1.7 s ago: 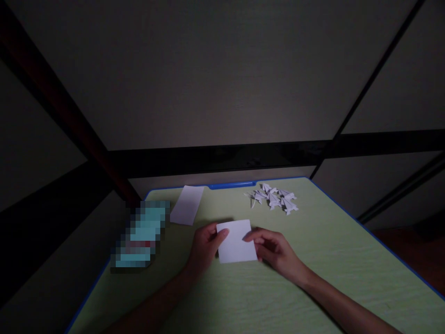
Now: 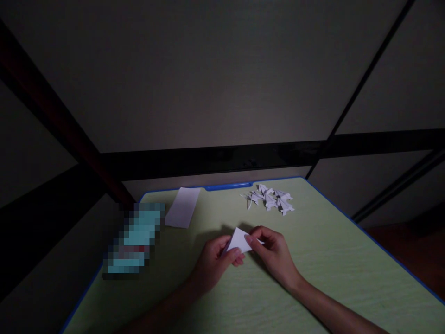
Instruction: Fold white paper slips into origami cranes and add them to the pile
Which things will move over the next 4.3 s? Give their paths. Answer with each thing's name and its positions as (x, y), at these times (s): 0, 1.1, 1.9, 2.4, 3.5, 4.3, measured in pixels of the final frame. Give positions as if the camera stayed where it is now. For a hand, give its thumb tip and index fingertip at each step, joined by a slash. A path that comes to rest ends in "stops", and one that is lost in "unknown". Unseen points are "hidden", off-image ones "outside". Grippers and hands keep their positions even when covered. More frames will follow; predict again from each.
left hand: (242, 250)/(243, 250) (232, 235)/(235, 235) (231, 234)/(235, 239) (236, 241)/(236, 247) (244, 250)/(239, 261) (245, 244)/(242, 258)
right hand: (247, 237)/(252, 247) (246, 239)/(246, 241) (247, 240)/(250, 244) (247, 242)/(253, 248) (244, 243)/(254, 249) (242, 243)/(240, 260)

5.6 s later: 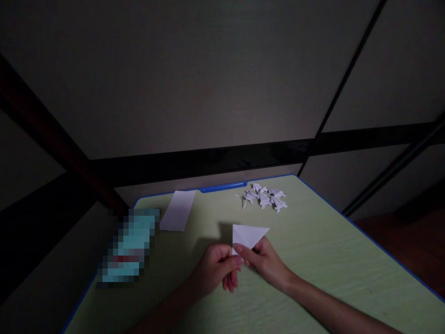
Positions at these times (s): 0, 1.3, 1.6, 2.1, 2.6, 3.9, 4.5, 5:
white square of paper: (245, 238) (239, 238) (252, 217) (239, 235) (238, 235) (241, 264) (242, 275) (241, 275)
left hand: (244, 258)/(239, 270) (241, 260)/(243, 269) (235, 258)/(238, 268) (241, 249)/(241, 264) (238, 250)/(238, 266) (242, 274)/(231, 289) (247, 271)/(235, 298) (249, 263)/(237, 277)
right hand: (236, 246)/(244, 261) (244, 234)/(255, 256) (265, 212)/(273, 233) (240, 239)/(251, 259) (266, 212)/(273, 233) (245, 261)/(265, 272) (239, 278)/(265, 278) (257, 225)/(257, 246)

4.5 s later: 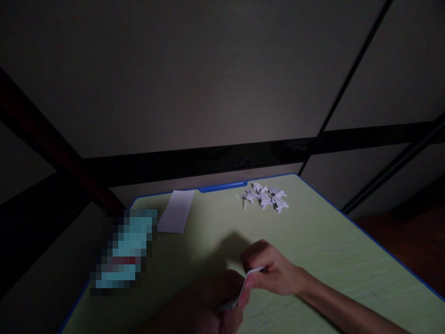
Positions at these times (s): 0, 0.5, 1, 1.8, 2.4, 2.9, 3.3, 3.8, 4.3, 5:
white square of paper: (245, 280) (243, 280) (244, 280) (238, 285) (236, 298) (236, 302) (236, 305) (236, 301) (237, 294) (241, 240)
left hand: (250, 276)/(238, 305) (252, 267)/(239, 281) (250, 272)/(241, 283) (238, 254)/(237, 257) (239, 260)/(238, 267) (241, 263)/(238, 273) (241, 265)/(238, 275) (239, 263)/(239, 273) (240, 260)/(239, 271) (232, 241)/(232, 260)
right hand: (242, 285)/(268, 284) (260, 227)/(260, 248) (246, 249)/(251, 262) (241, 258)/(246, 266) (242, 262)/(247, 273) (244, 265)/(246, 273) (245, 267)/(248, 275) (245, 266)/(248, 274) (244, 259)/(246, 265) (246, 241)/(249, 250)

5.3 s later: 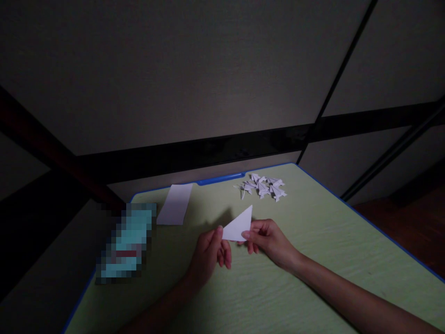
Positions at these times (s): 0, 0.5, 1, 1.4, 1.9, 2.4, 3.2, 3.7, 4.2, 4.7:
white square of paper: (238, 227) (240, 226) (240, 223) (240, 229) (231, 227) (244, 243) (241, 239) (245, 242) (245, 238) (243, 230)
left hand: (227, 227)/(231, 248) (229, 227)/(230, 255) (225, 227)/(230, 235) (235, 245)/(236, 225) (222, 224)/(221, 243) (236, 239)/(237, 236) (231, 241)/(231, 253) (235, 243)/(233, 254) (234, 234)/(232, 235) (231, 229)/(233, 227)
right hand: (241, 236)/(241, 244) (241, 233)/(241, 242) (243, 231)/(245, 237) (240, 237)/(248, 241) (243, 231)/(246, 240) (241, 234)/(242, 239) (244, 235)/(242, 232) (242, 232)/(248, 240) (247, 228)/(250, 237) (249, 226)/(249, 229)

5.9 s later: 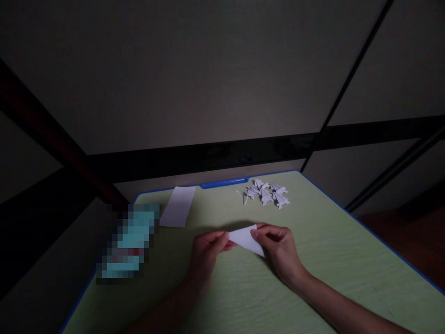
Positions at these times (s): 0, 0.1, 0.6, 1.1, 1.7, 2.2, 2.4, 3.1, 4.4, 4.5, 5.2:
white square of paper: (246, 238) (247, 238) (243, 253) (247, 242) (245, 242) (237, 237) (242, 241) (248, 234) (240, 231) (246, 240) (261, 223)
left hand: (230, 233)/(234, 238) (231, 236)/(234, 241) (243, 250)/(239, 267) (239, 244)/(237, 263) (241, 244)/(242, 262) (234, 239)/(239, 248) (239, 242)/(242, 251) (241, 247)/(239, 257) (239, 250)/(236, 262) (246, 257)/(242, 268) (239, 259)/(235, 273)
right hand: (251, 232)/(252, 238) (251, 233)/(252, 239) (241, 243)/(246, 250) (237, 263)/(236, 247) (241, 243)/(237, 261) (267, 213)/(261, 221) (239, 246)/(245, 256) (249, 231)/(254, 244) (265, 226)/(273, 248) (250, 241)/(258, 264) (269, 219)/(277, 238)

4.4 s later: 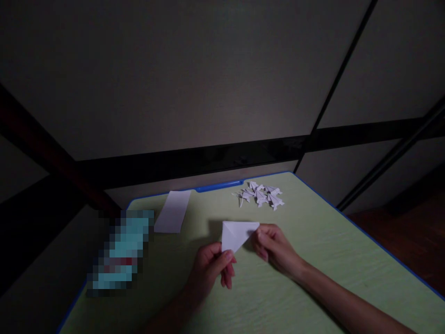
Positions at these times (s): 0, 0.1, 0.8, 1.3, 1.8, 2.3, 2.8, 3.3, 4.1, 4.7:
white square of paper: (236, 234) (242, 243) (256, 225) (239, 255) (232, 248) (232, 266) (234, 269) (234, 261) (233, 248) (229, 252)
left hand: (235, 253)/(232, 266) (242, 260)/(238, 271) (236, 262)/(232, 277) (244, 268)/(237, 291) (240, 258)/(233, 279) (227, 248)/(245, 269) (228, 262)/(250, 272) (238, 252)/(232, 253) (221, 239)/(215, 234) (228, 248)/(218, 235)
right hand: (260, 228)/(269, 249) (245, 244)/(254, 267) (263, 221)/(272, 239) (240, 255)/(255, 278) (247, 235)/(244, 238) (245, 243)/(250, 256) (248, 250)/(252, 253) (243, 256)/(245, 250) (249, 241)/(251, 244) (237, 259)/(245, 254)

